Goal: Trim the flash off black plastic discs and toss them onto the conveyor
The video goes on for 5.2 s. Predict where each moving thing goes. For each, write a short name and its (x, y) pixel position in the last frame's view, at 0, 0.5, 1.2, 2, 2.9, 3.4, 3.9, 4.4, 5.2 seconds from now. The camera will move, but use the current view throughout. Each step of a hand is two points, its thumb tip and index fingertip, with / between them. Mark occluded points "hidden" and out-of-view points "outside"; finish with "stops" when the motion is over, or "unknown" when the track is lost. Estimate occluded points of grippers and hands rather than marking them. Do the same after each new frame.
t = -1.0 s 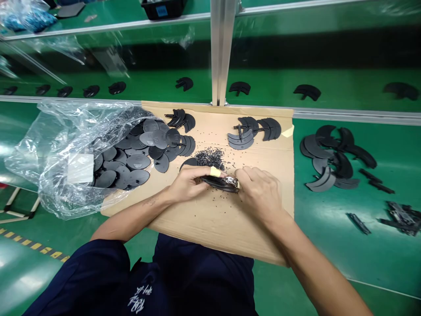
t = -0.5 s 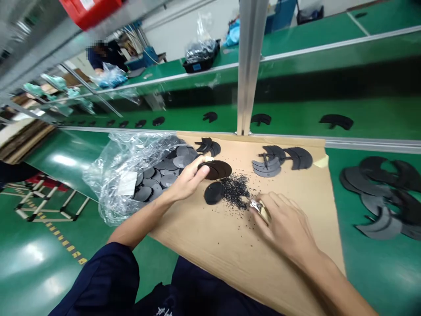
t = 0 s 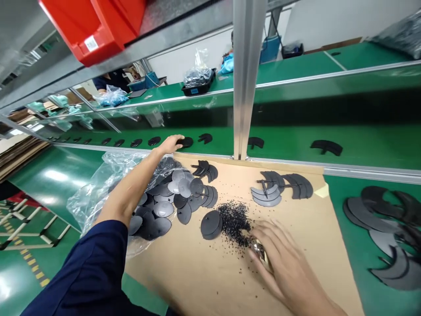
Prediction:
metal cutters with yellowish handles: (260, 252) (260, 250) (248, 254) (279, 250) (273, 254) (273, 257) (270, 259) (270, 262) (267, 265)
stack of black oval discs: (185, 141) (170, 171) stops
stack of black oval discs: (211, 224) (211, 224) (211, 224) (241, 229) (239, 239) (239, 238) (237, 238) (239, 245) (239, 248)
left hand: (182, 145)/(185, 141) (200, 139)/(204, 138) (195, 218)/(204, 219) (219, 219)/(224, 212) (235, 231)/(230, 225) (234, 230)/(234, 224) (235, 231)/(235, 226) (242, 248)/(245, 225) (243, 257)/(248, 244)
right hand: (254, 246)/(247, 231) (267, 242)/(249, 229) (252, 256)/(240, 247) (256, 238)/(271, 251) (250, 243)/(263, 254) (248, 245)/(262, 259) (243, 250)/(255, 258) (249, 250)/(251, 251) (250, 253)/(247, 252)

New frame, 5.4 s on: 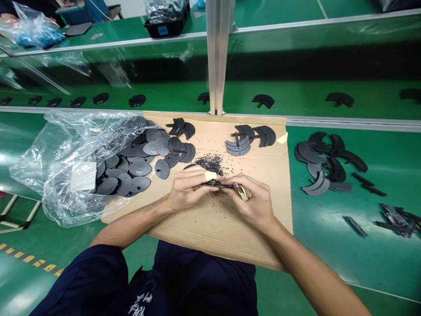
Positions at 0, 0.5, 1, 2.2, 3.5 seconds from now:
metal cutters with yellowish handles: (238, 190) (243, 186) (230, 181) (248, 187) (229, 182)
stack of black oval discs: (217, 184) (215, 179) (214, 182) (211, 178) (215, 187)
left hand: (220, 187)/(224, 178) (218, 182)/(224, 169) (219, 187)/(223, 179) (204, 174)/(216, 173) (215, 190)/(221, 184)
right hand: (224, 185)/(223, 184) (226, 181)/(226, 179) (233, 182)/(224, 178) (235, 181)/(230, 181) (240, 179)/(229, 176)

